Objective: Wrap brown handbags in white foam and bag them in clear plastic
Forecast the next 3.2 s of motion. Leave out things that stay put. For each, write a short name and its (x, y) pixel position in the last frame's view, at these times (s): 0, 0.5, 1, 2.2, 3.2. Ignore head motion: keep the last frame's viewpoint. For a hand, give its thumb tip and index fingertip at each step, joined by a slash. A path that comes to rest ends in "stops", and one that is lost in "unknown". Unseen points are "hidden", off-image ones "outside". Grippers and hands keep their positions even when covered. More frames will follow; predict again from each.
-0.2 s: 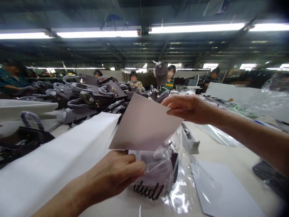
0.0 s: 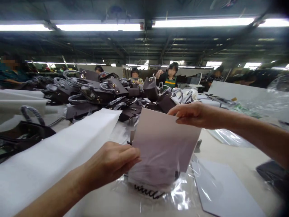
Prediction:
white paper card: (163, 148) (146, 180) (149, 162) (165, 165) (147, 167)
wrapped handbag in clear dudlin plastic bag: (154, 181) (145, 168) (151, 152) (156, 154) (145, 154)
left hand: (136, 161)/(136, 164) (143, 155)/(140, 157) (143, 132)/(141, 136) (140, 125)/(133, 116) (122, 162)/(121, 159)
right hand: (177, 124)/(168, 120) (158, 157)/(157, 161) (151, 118)/(151, 119) (152, 130)/(151, 128) (152, 125)/(150, 115)

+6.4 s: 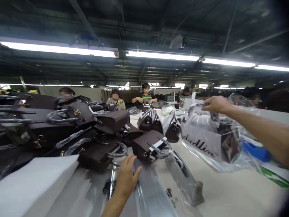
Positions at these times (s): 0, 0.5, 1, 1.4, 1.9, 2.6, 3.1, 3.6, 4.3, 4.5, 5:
white paper card: (201, 140) (183, 152) (187, 158) stops
wrapped handbag in clear dudlin plastic bag: (210, 136) (193, 149) (197, 151) stops
brown handbag with white handle tie: (149, 146) (148, 143) (153, 189) outside outside outside outside outside outside outside outside
white foam sheet: (36, 181) (36, 181) (36, 181) (36, 181) outside outside outside outside outside outside outside
left hand: (139, 167)/(137, 157) (161, 149)/(161, 148) (135, 136)/(136, 140) outside unknown
right hand: (200, 106)/(207, 108) (189, 123)/(195, 120) (169, 157)/(161, 133) outside outside/(144, 216) outside (238, 177)/(241, 188) (242, 202)/(235, 193) outside outside outside

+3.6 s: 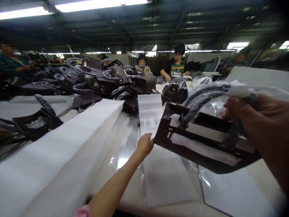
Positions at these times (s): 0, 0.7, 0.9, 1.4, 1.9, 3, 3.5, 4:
brown handbag with white handle tie: (205, 139) (161, 146) (165, 152) (160, 155) (158, 151) (162, 147) (170, 146) (164, 164)
white foam sheet: (158, 154) (159, 170) (162, 179) (157, 183) (156, 181) (156, 113) stops
left hand: (156, 141)/(155, 138) (155, 212)/(156, 198) (150, 199)/(154, 198) (140, 200)/(145, 197) (138, 198)/(143, 199) unknown
right hand: (228, 101)/(228, 106) (167, 124)/(170, 128) (172, 129)/(176, 133) (169, 134)/(172, 138) (167, 133)/(172, 136) (165, 132)/(171, 134) (168, 140)/(166, 139) (175, 116)/(173, 120)

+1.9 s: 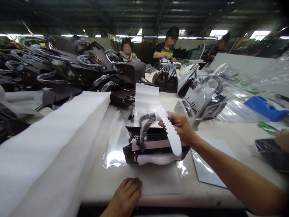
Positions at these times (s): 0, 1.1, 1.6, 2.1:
brown handbag with white handle tie: (155, 145) (159, 140) (168, 137) (165, 161)
white foam sheet: (154, 172) (148, 103) stops
right hand: (164, 124)/(169, 127) (161, 123)/(168, 125) (168, 132)/(164, 132) (174, 103)/(172, 108)

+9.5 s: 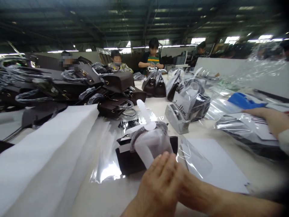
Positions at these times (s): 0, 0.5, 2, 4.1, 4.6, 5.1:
brown handbag with white handle tie: (142, 154) (135, 143) (140, 158) (143, 144) (144, 145) (141, 141)
white foam sheet: (156, 148) (145, 143) (143, 155) (134, 124) (135, 111) (138, 125)
left hand: (170, 182)/(179, 168) (158, 168)/(158, 150) (138, 159)/(139, 150) unknown
right hand: (166, 180)/(156, 175) (162, 133)/(159, 112) (154, 154)/(157, 156) (197, 149)/(177, 151) (152, 167)/(148, 159) (162, 139)/(159, 131)

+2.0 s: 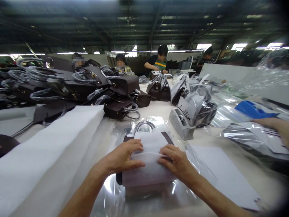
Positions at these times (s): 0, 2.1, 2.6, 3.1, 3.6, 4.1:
brown handbag with white handle tie: (145, 162) (147, 147) (149, 148) (146, 144) (141, 129) (138, 131)
white foam sheet: (148, 158) (140, 126) (141, 113) (144, 128) (148, 148) (151, 140)
right hand: (159, 158)/(162, 160) (203, 156)/(182, 157) (158, 172)/(154, 163) (167, 144)/(165, 135) (171, 112)/(170, 104) (142, 113)/(149, 117)

